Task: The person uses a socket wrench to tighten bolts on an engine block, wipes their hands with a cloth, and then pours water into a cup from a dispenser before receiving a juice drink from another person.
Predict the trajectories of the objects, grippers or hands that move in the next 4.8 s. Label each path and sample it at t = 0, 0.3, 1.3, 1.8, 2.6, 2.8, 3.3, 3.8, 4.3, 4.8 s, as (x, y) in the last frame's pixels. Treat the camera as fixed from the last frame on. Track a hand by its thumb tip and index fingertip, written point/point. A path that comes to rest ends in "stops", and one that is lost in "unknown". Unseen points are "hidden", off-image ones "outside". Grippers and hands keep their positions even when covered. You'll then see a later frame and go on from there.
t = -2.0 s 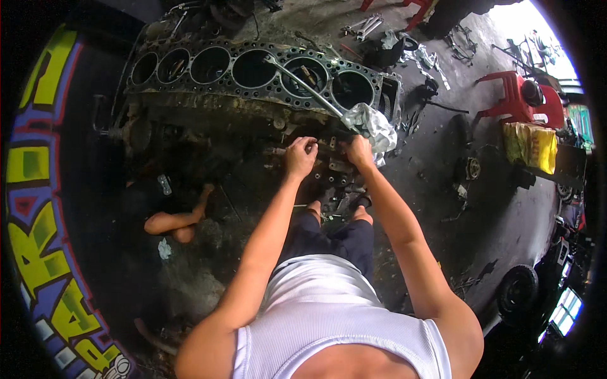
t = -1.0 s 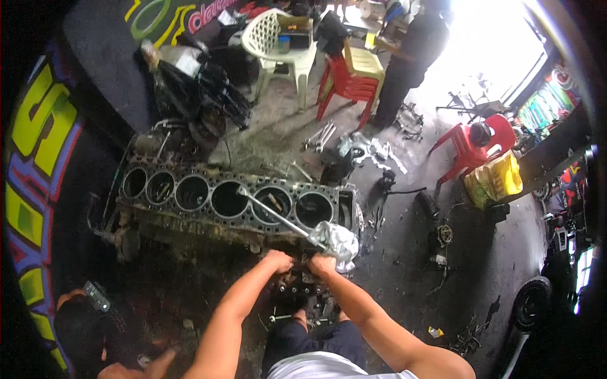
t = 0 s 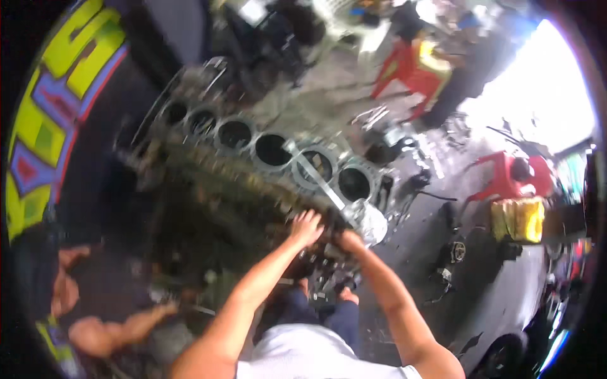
left hand: (320, 226)/(315, 219) (307, 226)/(302, 224) (308, 224)/(302, 222) (326, 227)/(322, 223) (331, 231)/(329, 228) (331, 237)/(326, 231) (329, 232)/(325, 228) (330, 236)/(325, 230) (324, 232)/(320, 229) (327, 232)/(320, 227)
right hand: (334, 236)/(337, 238) (336, 230)/(341, 226) (328, 228)/(333, 226) (337, 226)/(337, 223) (354, 230)/(353, 225) (358, 241)/(356, 241) (370, 244)/(369, 240) (377, 275)/(378, 271) (377, 271)/(378, 268) (385, 271)/(384, 268)

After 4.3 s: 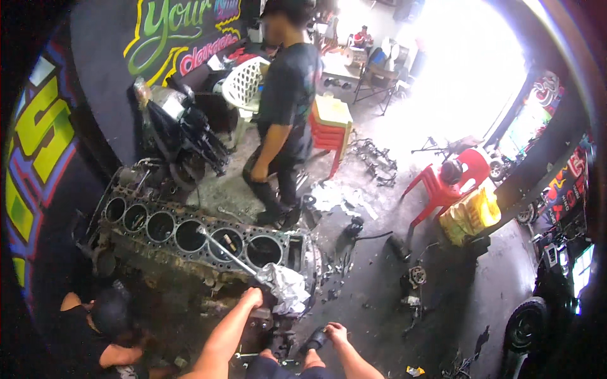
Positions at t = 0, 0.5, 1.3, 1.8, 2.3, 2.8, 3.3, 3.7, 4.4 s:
left hand: (265, 299)/(261, 296) (268, 298)/(262, 294) (262, 298)/(256, 294) (286, 295)/(278, 290) (236, 293)/(233, 289) (253, 298)/(252, 295) (256, 300)/(251, 297) (251, 295)/(252, 296) (244, 287)/(250, 287)
right hand: (329, 326)/(330, 323) (337, 324)/(336, 321) (351, 329)/(352, 328) (357, 327)/(356, 328) (256, 291)/(260, 286) (258, 298)/(264, 291) (248, 294)/(254, 293) (248, 292)/(257, 293) (249, 293)/(257, 286)

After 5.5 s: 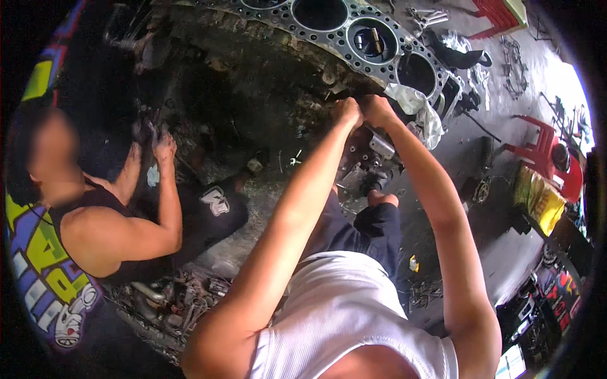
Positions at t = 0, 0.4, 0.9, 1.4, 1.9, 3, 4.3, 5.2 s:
white cloth rag: (417, 111) (417, 111) (417, 111) (417, 111) (417, 111) (417, 111) (417, 111) (465, 176)
left hand: (359, 116)/(353, 110) (361, 116)/(352, 104) (356, 110)/(347, 97) (370, 115)/(365, 106) (366, 121)/(363, 111) (365, 120)/(368, 106) (356, 113)/(350, 104) (367, 92)/(354, 89)
right hand: (363, 111)/(363, 103) (402, 132)/(402, 121) (456, 204)/(457, 198) (417, 166)/(415, 160) (405, 171)/(404, 165) (365, 107)/(366, 104) (394, 116)/(395, 113) (486, 193)/(485, 189)

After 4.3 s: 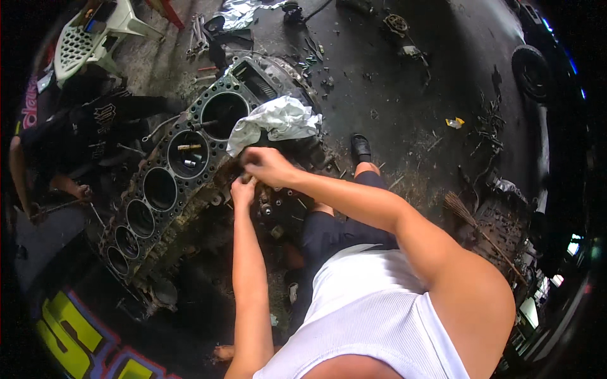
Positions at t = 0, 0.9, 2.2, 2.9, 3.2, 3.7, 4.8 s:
white cloth rag: (275, 120) (345, 70) (321, 278) (301, 280) (291, 271) (295, 253) (271, 189)
left hand: (252, 177)/(245, 177) (231, 169)/(227, 179) (297, 354)/(294, 348) (278, 301)/(279, 299) (271, 284)/(272, 284) (283, 270)/(283, 270) (269, 194)/(258, 190)
right hand: (246, 169)/(244, 164) (372, 42)/(368, 41) (310, 135)/(305, 134) (327, 149)/(329, 149) (312, 166)/(318, 167) (315, 163)/(319, 163) (314, 201)/(285, 195)

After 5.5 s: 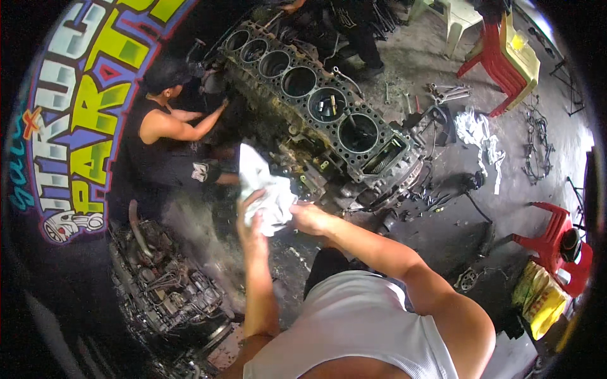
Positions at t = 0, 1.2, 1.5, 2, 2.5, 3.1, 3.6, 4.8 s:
white cloth rag: (267, 194) (302, 211) (307, 208) (288, 203) (289, 171) (264, 164) (286, 187) (257, 239)
long steel socket wrench: hidden hidden hidden hidden hidden hidden (282, 124) (249, 244)
left hand: (258, 210)/(256, 195) (299, 230)/(291, 216) (313, 220)/(306, 221) (294, 208)/(292, 208) (297, 177)/(293, 165) (262, 167)/(265, 164) (290, 192)/(297, 190) (259, 252)/(258, 250)
right hand: (282, 206)/(274, 200) (302, 213)/(299, 206) (323, 207)/(309, 216) (322, 109)/(323, 96) outside (271, 7)/(261, 4) (315, 105)/(312, 101) (264, 238)/(265, 231)

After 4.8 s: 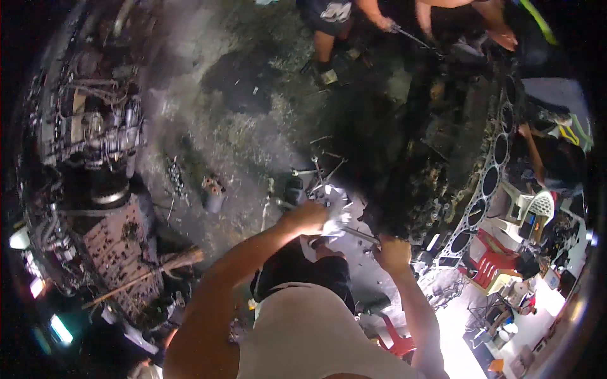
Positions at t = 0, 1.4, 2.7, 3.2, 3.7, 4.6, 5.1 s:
white cloth rag: (334, 210) (379, 239) (260, 140) (361, 91) (536, 96) (360, 271) (341, 306)
long steel socket wrench: (346, 228) hidden (286, 127) (495, 164) (471, 233) (413, 321) (396, 285)
left hand: (323, 227)/(321, 220) (374, 247)/(374, 237) (264, 138)/(269, 140) (363, 84)/(370, 73) unknown
right hand: (373, 245)/(381, 242) (398, 226)/(396, 221) (336, 129)/(340, 133) (464, 180)/(461, 186) (486, 213)/(480, 203) (393, 295)/(392, 292) (334, 309)/(334, 304)

